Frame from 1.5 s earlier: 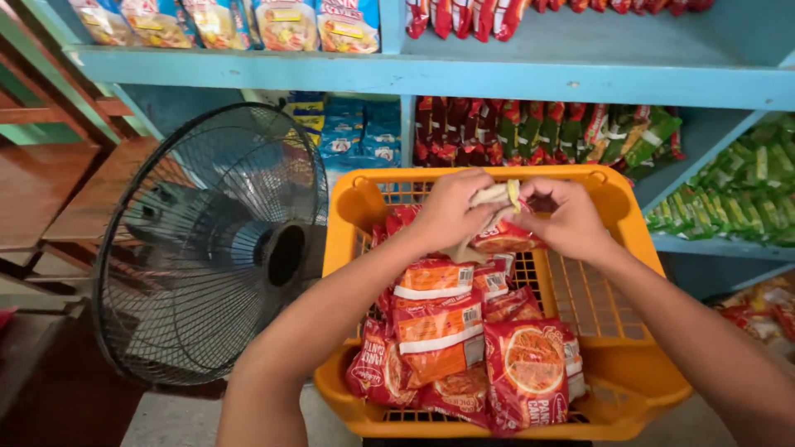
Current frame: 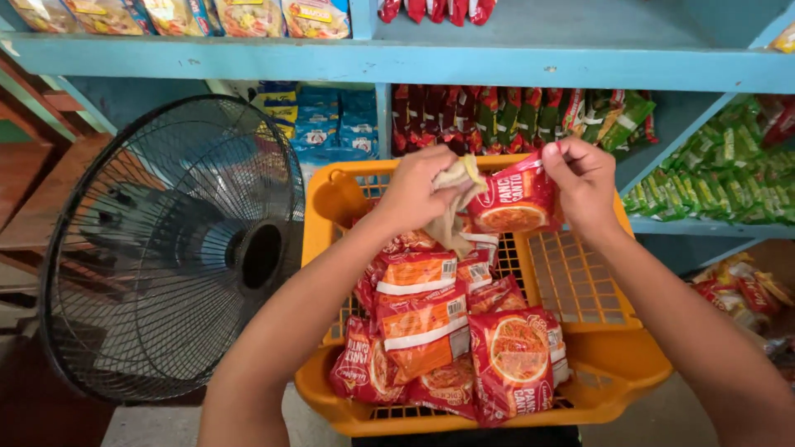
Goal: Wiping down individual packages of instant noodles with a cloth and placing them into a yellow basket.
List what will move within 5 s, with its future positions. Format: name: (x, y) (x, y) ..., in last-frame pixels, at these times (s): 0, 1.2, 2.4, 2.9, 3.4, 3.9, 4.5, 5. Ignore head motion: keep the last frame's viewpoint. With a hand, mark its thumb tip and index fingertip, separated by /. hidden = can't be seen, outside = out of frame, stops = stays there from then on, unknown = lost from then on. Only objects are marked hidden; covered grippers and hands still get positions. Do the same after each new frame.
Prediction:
red Pancit Canton noodle packet: (514, 200) (491, 207) (528, 147) (530, 186) (527, 209) (546, 190) (533, 190) (539, 198)
beige cloth with yellow trim: (456, 199) (451, 201) (478, 185) (486, 181) (516, 195) (517, 191) (498, 182) (523, 207)
left hand: (468, 187)/(455, 181) (460, 179)/(462, 170) (510, 240)/(539, 208) (496, 215)/(498, 162) (518, 251)/(532, 191) (513, 244)/(529, 191) (506, 223)/(510, 163) (525, 250)/(544, 186)
right hand: (546, 147)/(545, 169) (520, 178)/(518, 168) (554, 152)/(535, 154) (560, 144)/(547, 152) (537, 165)/(536, 177) (562, 146)/(560, 160) (564, 143)/(563, 158) (558, 148)/(552, 156)

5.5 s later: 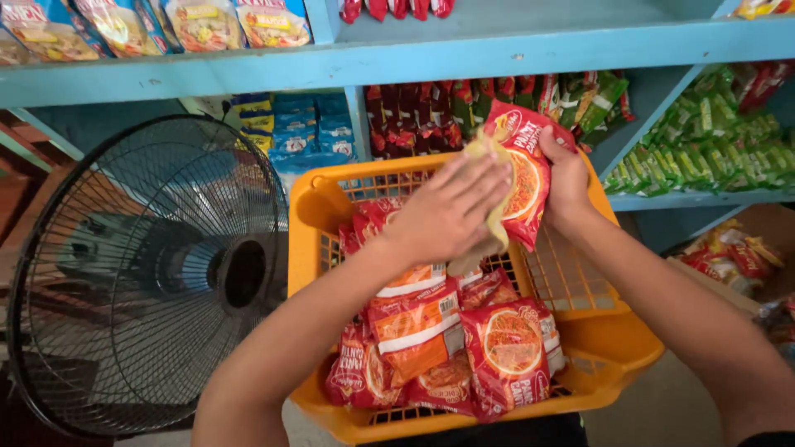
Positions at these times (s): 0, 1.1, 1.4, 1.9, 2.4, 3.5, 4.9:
red Pancit Canton noodle packet: (523, 175) (521, 163) (521, 168) (509, 179) (527, 165) (533, 162) (521, 171)
beige cloth with yellow trim: (488, 202) (491, 223) (491, 226) (485, 228) (493, 238) (500, 230) (493, 234)
left hand: (499, 234)/(513, 179) (501, 234)/(505, 180) (497, 232)/(498, 184) (492, 223)/(496, 170) (503, 236)/(500, 189) (502, 231)/(514, 185) (499, 226)/(511, 186)
right hand: (547, 129)/(536, 139) (555, 123)/(542, 129) (552, 125)/(544, 132) (534, 130)/(536, 145) (559, 122)/(550, 134) (564, 120)/(553, 129) (541, 123)/(544, 140)

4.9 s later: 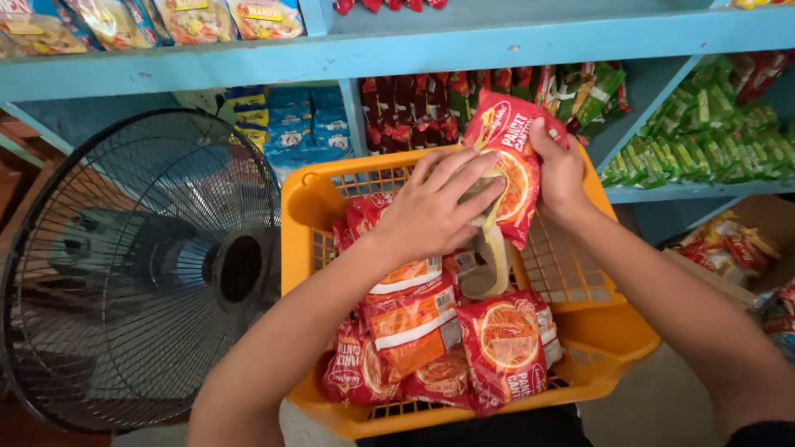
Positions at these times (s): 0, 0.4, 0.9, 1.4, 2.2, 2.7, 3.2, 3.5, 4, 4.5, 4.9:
red Pancit Canton noodle packet: (513, 168) (512, 164) (498, 183) (490, 166) (509, 170) (500, 183) (505, 176) (505, 181) (501, 175) (488, 163) (509, 172)
beige cloth with yellow trim: (486, 231) (484, 236) (475, 236) (485, 247) (477, 236) (477, 244) (483, 246) (480, 246) (465, 225) (498, 234) (485, 228)
left hand: (491, 223)/(503, 182) (489, 226)/(495, 192) (474, 209)/(475, 175) (495, 233)/(505, 194) (485, 224)/(485, 185) (479, 224)/(484, 182) (488, 223)/(501, 184) (482, 222)/(496, 195) (454, 188)/(467, 166) (493, 218)/(517, 200) (478, 211)/(491, 188)
right hand: (533, 118)/(536, 136) (540, 115)/(541, 130) (515, 128)/(523, 144) (499, 143)/(506, 161) (535, 120)/(534, 140) (522, 131)/(525, 148) (517, 128)/(524, 148) (523, 128)/(520, 149) (529, 127)/(530, 143) (510, 151)/(521, 155) (529, 120)/(533, 138)

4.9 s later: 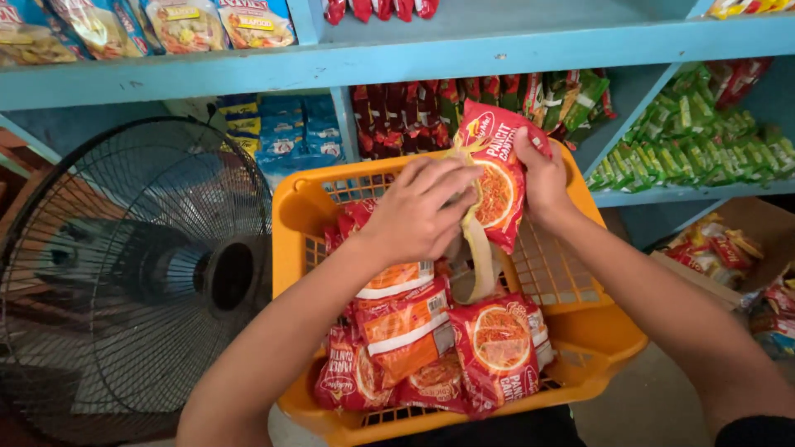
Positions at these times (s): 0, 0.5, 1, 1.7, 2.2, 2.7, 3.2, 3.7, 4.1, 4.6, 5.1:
red Pancit Canton noodle packet: (497, 176) (491, 176) (481, 170) (491, 179) (482, 188) (485, 186) (473, 188) (453, 190) (437, 210) (463, 217) (459, 197)
beige cloth with yellow trim: (473, 230) (460, 223) (476, 230) (474, 235) (456, 234) (468, 233) (438, 229) (423, 223) (410, 209) (437, 236) (420, 218)
left hand: (466, 213)/(479, 191) (450, 192)/(457, 177) (472, 214)/(492, 202) (473, 227)/(472, 215) (452, 204)/(454, 191) (465, 222)/(485, 200) (422, 190)/(429, 163) (398, 164)/(404, 161) (399, 161)/(407, 158) (442, 197)/(437, 180) (404, 160)/(402, 143)
right hand: (515, 126)/(519, 142) (514, 129)/(515, 146) (493, 151)/(500, 165) (505, 131)/(514, 146) (495, 139)/(504, 154) (489, 154)/(497, 161) (496, 138)/(504, 154) (475, 157)/(473, 175) (449, 188)/(449, 226) (458, 189)/(455, 201) (473, 165)/(474, 162)

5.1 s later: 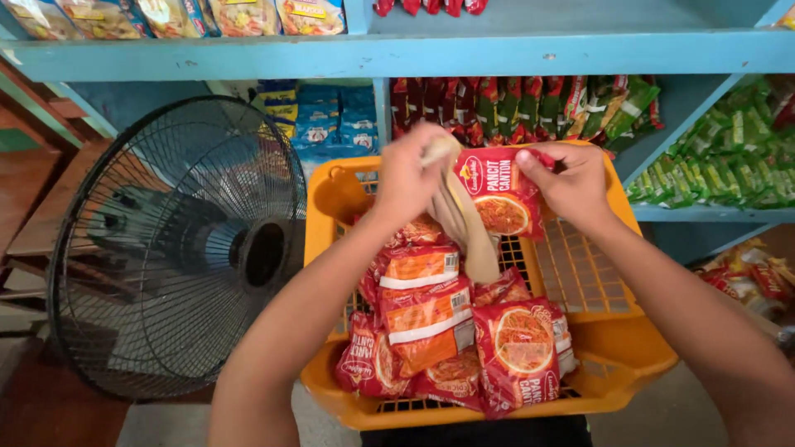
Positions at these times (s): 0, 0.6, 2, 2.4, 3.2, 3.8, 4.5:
red Pancit Canton noodle packet: (501, 192) (509, 206) (495, 203) (513, 218) (503, 208) (510, 210) (500, 221)
beige cloth with yellow trim: (460, 211) (429, 161) (456, 190) (471, 196) (460, 205) (471, 202) (461, 205)
left hand: (449, 152)/(449, 135) (378, 109)/(379, 99) (461, 185)/(458, 146) (483, 188)/(475, 152) (480, 195)/(475, 162) (484, 208)/(479, 171) (482, 203)/(475, 171)
right hand: (518, 161)/(519, 159) (507, 179)/(510, 189) (511, 185)/(512, 178) (498, 198)/(501, 197) (503, 192)/(507, 182) (511, 173)/(510, 171) (490, 193)/(498, 172)

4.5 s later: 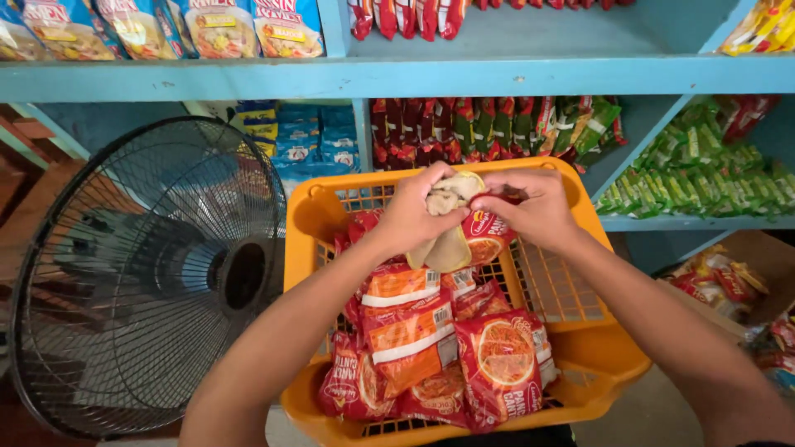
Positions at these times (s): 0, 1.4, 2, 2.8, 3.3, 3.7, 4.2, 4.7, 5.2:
red Pancit Canton noodle packet: (486, 232) (484, 232) (482, 232) (481, 232) (485, 226) (497, 235) (502, 229) (492, 235) (508, 227)
beige cloth with yellow trim: (447, 217) (448, 217) (449, 218) (449, 218) (422, 184) (437, 184) (479, 177) (464, 218) (458, 232)
left hand: (467, 215)/(460, 185) (468, 213)/(460, 183) (468, 215)/(460, 185) (469, 217)/(463, 181) (428, 159)/(417, 141) (429, 145)/(432, 142) (482, 200)/(471, 150) (487, 223)/(473, 203) (485, 236)/(464, 215)
right hand: (475, 205)/(482, 185) (481, 219)/(480, 186) (480, 217)/(475, 185) (482, 214)/(488, 208) (488, 205)/(487, 197) (483, 215)/(486, 207) (483, 211)/(488, 204) (484, 215)/(489, 217) (504, 190)/(505, 195)

